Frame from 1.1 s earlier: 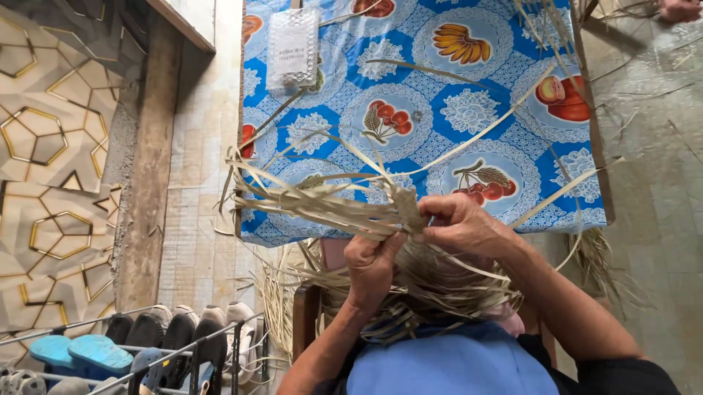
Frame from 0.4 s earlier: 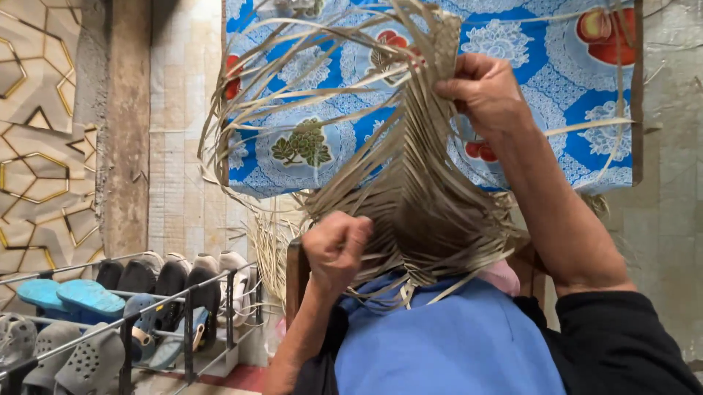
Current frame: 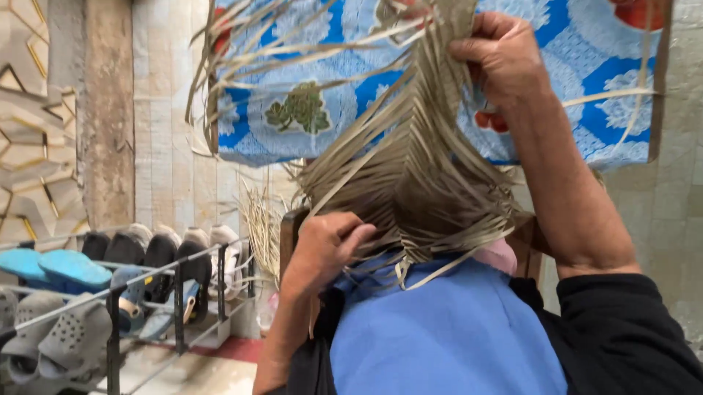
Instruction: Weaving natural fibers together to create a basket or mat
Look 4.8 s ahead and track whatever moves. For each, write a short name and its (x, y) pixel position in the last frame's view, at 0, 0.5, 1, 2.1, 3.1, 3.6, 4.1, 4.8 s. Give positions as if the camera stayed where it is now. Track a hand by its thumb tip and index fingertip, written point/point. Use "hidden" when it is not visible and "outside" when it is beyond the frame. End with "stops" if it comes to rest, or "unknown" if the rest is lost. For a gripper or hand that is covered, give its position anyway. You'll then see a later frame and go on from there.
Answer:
partly woven palm-leaf piece: (423, 126) (422, 133) (425, 171) (443, 165) (446, 127) (435, 124) (427, 122) (437, 131)
left hand: (375, 231)/(360, 241) (386, 236)/(398, 233) (375, 253)/(384, 254) outside (453, 111)/(440, 110) (444, 105)/(426, 113) (419, 83)/(413, 115) (426, 150)/(433, 108)
right hand: (447, 51)/(453, 32) (444, 63)/(450, 46) (434, 158)/(441, 147) (455, 150)/(456, 138) (441, 131)/(455, 126) (447, 95)/(434, 95) (439, 100)/(432, 94) (438, 111)/(432, 109)

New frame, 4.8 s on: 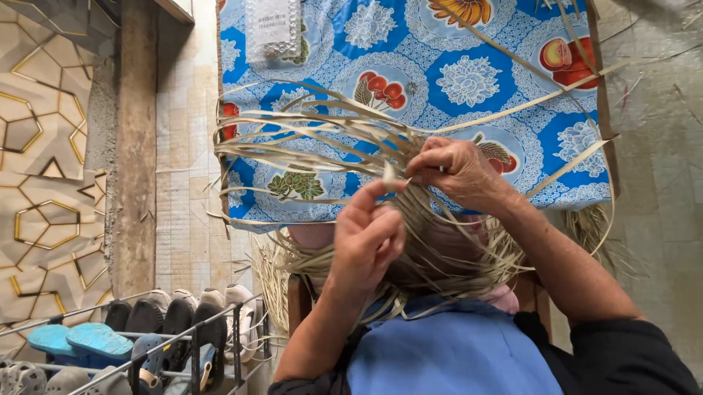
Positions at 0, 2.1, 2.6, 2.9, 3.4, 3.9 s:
left hand: (397, 218)/(399, 182) (391, 195)/(386, 208) (393, 211)/(391, 215) (392, 212)/(390, 214) (394, 213)/(392, 212) (400, 212)/(399, 210)
right hand: (410, 178)/(405, 177) (579, 266)/(567, 305) (403, 172)/(413, 183) (396, 170)/(410, 181) (390, 189)/(405, 191) (386, 204)/(396, 198)

